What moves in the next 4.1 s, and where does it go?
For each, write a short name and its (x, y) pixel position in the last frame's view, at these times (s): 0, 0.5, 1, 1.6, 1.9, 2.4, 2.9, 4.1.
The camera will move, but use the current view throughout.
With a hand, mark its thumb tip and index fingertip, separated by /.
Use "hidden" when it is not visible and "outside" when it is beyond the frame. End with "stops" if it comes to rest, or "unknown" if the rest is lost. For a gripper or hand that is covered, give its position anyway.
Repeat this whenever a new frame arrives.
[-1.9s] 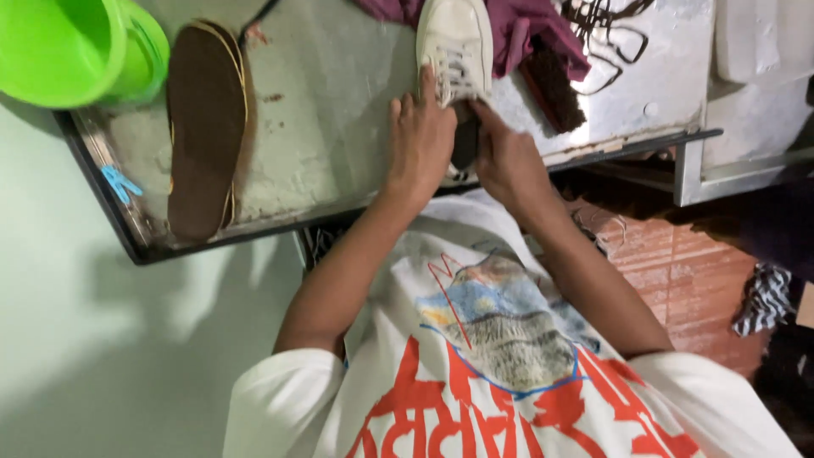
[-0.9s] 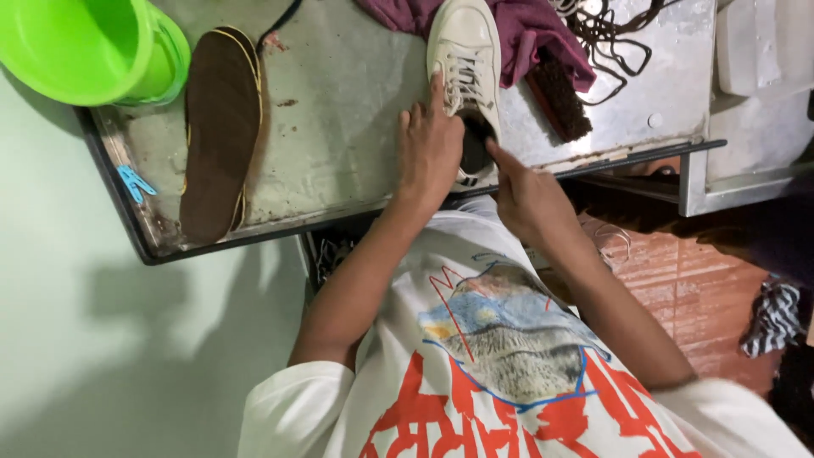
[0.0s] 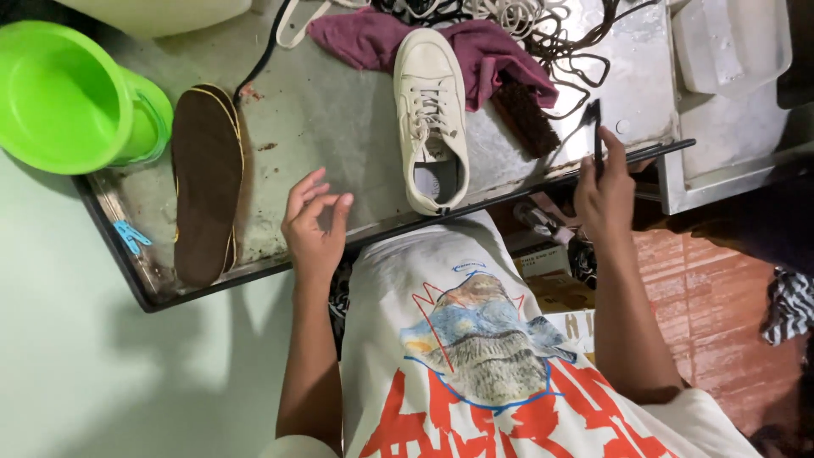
white low-top sneaker: (431, 120) (431, 120) (431, 120) (396, 127) (381, 193) (386, 132) (388, 125) (379, 130)
black toothbrush: (598, 142) (599, 94) stops
purple cloth: (486, 57) (486, 57) (486, 57) (463, 13) (398, 64) (425, 29) (425, 51) (444, 55)
left hand: (347, 193)/(346, 200) (376, 179)/(369, 187) (428, 167)/(409, 144) (363, 160)/(356, 138) (359, 162)/(357, 155) (361, 161)/(346, 150) (376, 181)/(364, 170) (363, 147)/(373, 149)
right hand: (584, 161)/(601, 126) (544, 197)/(541, 197) (518, 150)/(534, 147) (519, 8)/(516, 15) (384, 155)/(382, 144) (469, 39)/(466, 40) (439, 103)/(456, 66) (414, 120)/(398, 105)

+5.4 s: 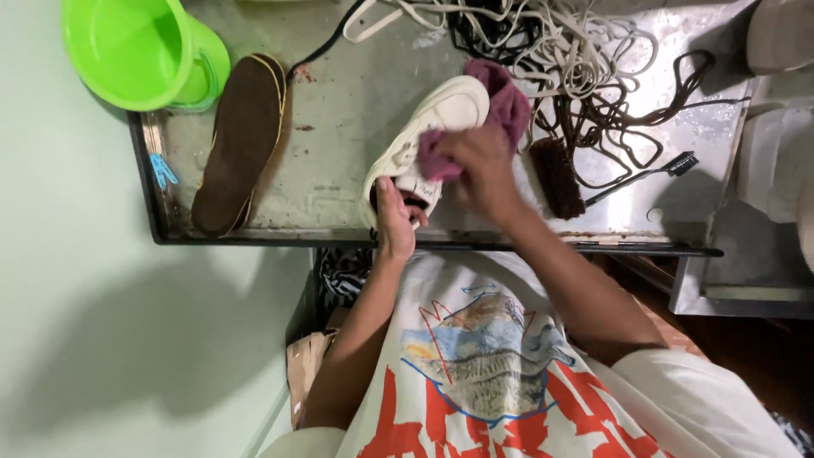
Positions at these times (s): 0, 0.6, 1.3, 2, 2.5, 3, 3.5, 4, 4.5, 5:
white low-top sneaker: (415, 148) (429, 145) (416, 149) (415, 151) (417, 164) (403, 161) (427, 160) (412, 145) (415, 152) (421, 152)
black toothbrush: (639, 178) (639, 178) (639, 178) (639, 178) (639, 178) (639, 178) (661, 189) (767, 210) hidden hidden
purple cloth: (490, 121) (457, 164) (476, 139) (457, 153) (526, 124) stops
left hand: (380, 182)/(395, 161) (387, 213)/(405, 185) (377, 212)/(399, 175) (381, 199)/(390, 165) (415, 184)/(398, 164) (390, 214)/(375, 174) (372, 186)/(368, 156) (360, 177)/(356, 143) (373, 176)/(358, 152) (419, 225)/(367, 171)
right hand: (450, 163)/(440, 154) (433, 184)/(428, 190) (449, 181)/(434, 170) (439, 175)/(437, 159) (552, 115)/(558, 74) (629, 200)/(640, 202) (657, 200)/(654, 204) (769, 231)/(775, 230) outside outside

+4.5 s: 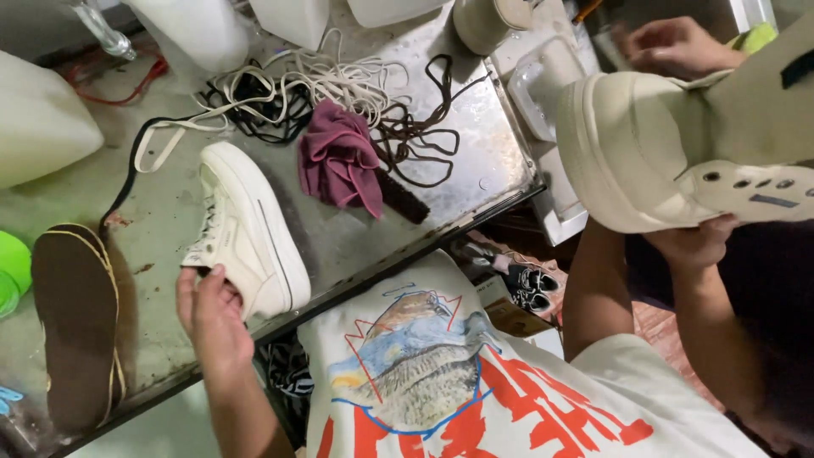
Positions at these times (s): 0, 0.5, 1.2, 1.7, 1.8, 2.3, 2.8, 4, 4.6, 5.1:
white low-top sneaker: (251, 232) (252, 230) (249, 242) (222, 249) (220, 249) (216, 244) (213, 231) (227, 217) (202, 219) (212, 226)
black toothbrush: hidden hidden (565, 125) (573, 134) (534, 149) (201, 313) (181, 288) (222, 243) (217, 288) (191, 266)
left hand: (216, 274)/(194, 259) (284, 293)/(212, 272) (259, 298)/(206, 255) (210, 305)/(194, 248) (194, 306)/(188, 246) (148, 314)/(177, 247) (171, 303)/(171, 234) (156, 309)/(188, 227) (135, 344)/(169, 240) (132, 359)/(186, 241)
right hand: (654, 164)/(660, 155) (628, 143)/(627, 138) (591, 136)/(578, 123) (600, 157)/(599, 139) (576, 167)/(572, 153) (311, 301)/(339, 260) (303, 273)/(325, 238) (298, 267)/(317, 228) (274, 296)/(298, 258) (271, 271)/(295, 241)

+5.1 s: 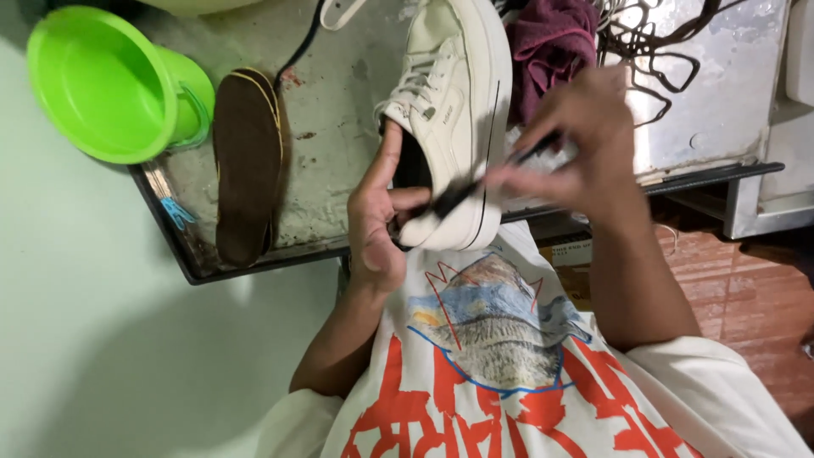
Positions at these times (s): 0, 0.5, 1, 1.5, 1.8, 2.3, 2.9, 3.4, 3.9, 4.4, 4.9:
white low-top sneaker: (450, 121) (435, 118) (432, 107) (426, 100) (426, 99) (408, 114) (392, 115) (398, 117) (393, 122) stops
black toothbrush: (490, 176) (480, 175) (474, 180) (501, 168) (491, 180) (448, 182) (420, 156) (432, 133) (443, 112) (442, 143) (450, 115)
left hand: (374, 249)/(391, 126) (401, 253)/(387, 125) (442, 254)/(403, 133) (456, 215)/(441, 119) (449, 212)/(439, 120) (374, 205)/(365, 129) (356, 178)/(346, 122) (368, 185)/(360, 127) (358, 178)/(352, 125) (373, 177)/(366, 125) (373, 181)/(369, 130)
right hand: (480, 188)/(516, 161) (457, 190)/(501, 161) (456, 180)/(493, 163) (482, 170)/(512, 161) (479, 181)/(508, 169) (438, 191)/(462, 173) (420, 171)/(435, 141) (420, 147)/(441, 126) (434, 124)/(456, 107) (438, 136)/(460, 122) (446, 122)/(470, 108)

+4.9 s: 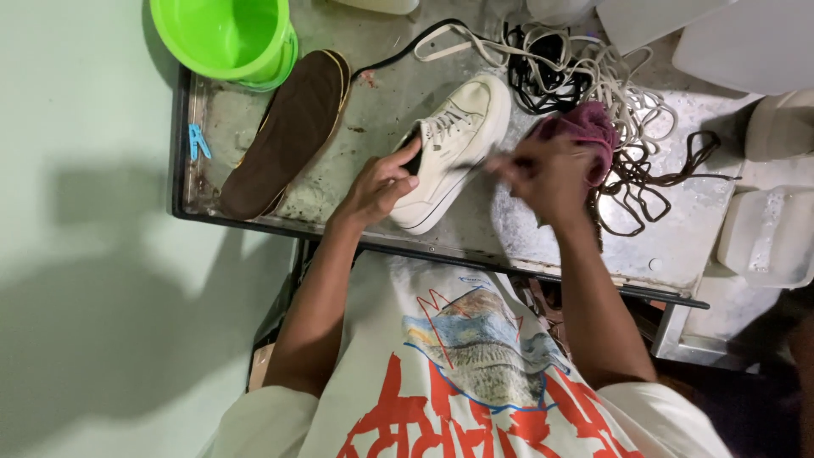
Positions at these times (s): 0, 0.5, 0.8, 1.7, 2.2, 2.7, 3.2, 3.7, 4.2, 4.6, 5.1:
white low-top sneaker: (449, 150) (451, 148) (447, 147) (441, 142) (442, 146) (447, 143) (463, 154) (487, 152) (496, 154) (489, 169) (490, 178)
black toothbrush: (493, 162) (493, 151) (469, 159) (450, 153) (457, 167) (448, 179) (517, 143) outside (796, 264) (771, 257) (566, 200)
left hand: (413, 186)/(420, 146) (413, 185)/(422, 143) (402, 175)/(412, 139) (402, 169)/(413, 135) (404, 177)/(419, 142) (405, 174)/(418, 144) (424, 172)/(431, 147) (490, 191)/(460, 182) (480, 181)/(479, 158) (436, 164)/(468, 156) (441, 158)/(461, 155)
right hand: (489, 166)/(511, 163) (484, 156)/(495, 153) (467, 160)/(482, 155) (449, 159)/(464, 143) (457, 159)/(474, 150) (453, 167)/(467, 161) (528, 134)/(542, 144) outside/(812, 267) (793, 295)/(804, 285) (781, 282)/(780, 267) (570, 197)/(574, 199)

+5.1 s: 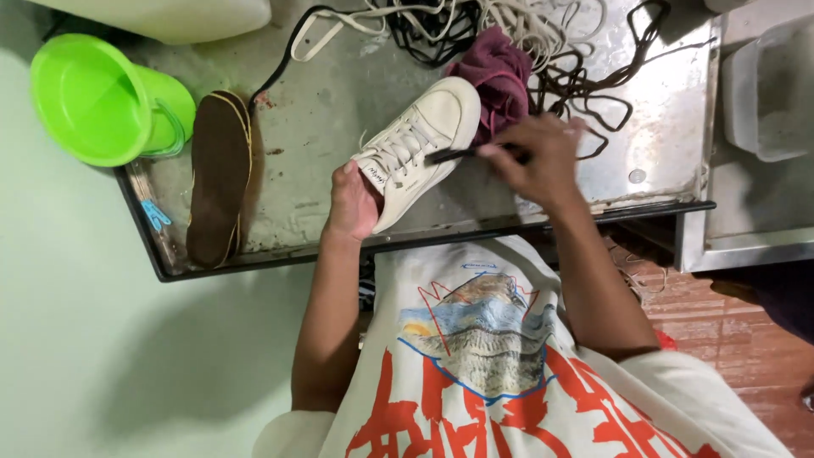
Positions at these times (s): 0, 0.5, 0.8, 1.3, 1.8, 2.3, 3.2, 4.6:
white low-top sneaker: (415, 150) (403, 139) (407, 146) (410, 146) (408, 144) (405, 134) (413, 142) (406, 134)
black toothbrush: (476, 153) (447, 139) (445, 142) (458, 139) (452, 152) (433, 171) (452, 156) (439, 147)
left hand: (349, 152)/(382, 136) (349, 166)/(374, 144) (350, 173)/(381, 147) (350, 177)/(381, 146) (348, 186)/(377, 151) (345, 188)/(369, 150) (353, 168)/(385, 135) (364, 123)/(391, 112)
right hand: (477, 149)/(487, 148) (450, 139)/(452, 141) (449, 138)/(456, 137) (462, 146)/(474, 143) (450, 157)/(463, 157) (429, 176)/(443, 173) (461, 147)/(470, 141) (454, 124)/(468, 141)

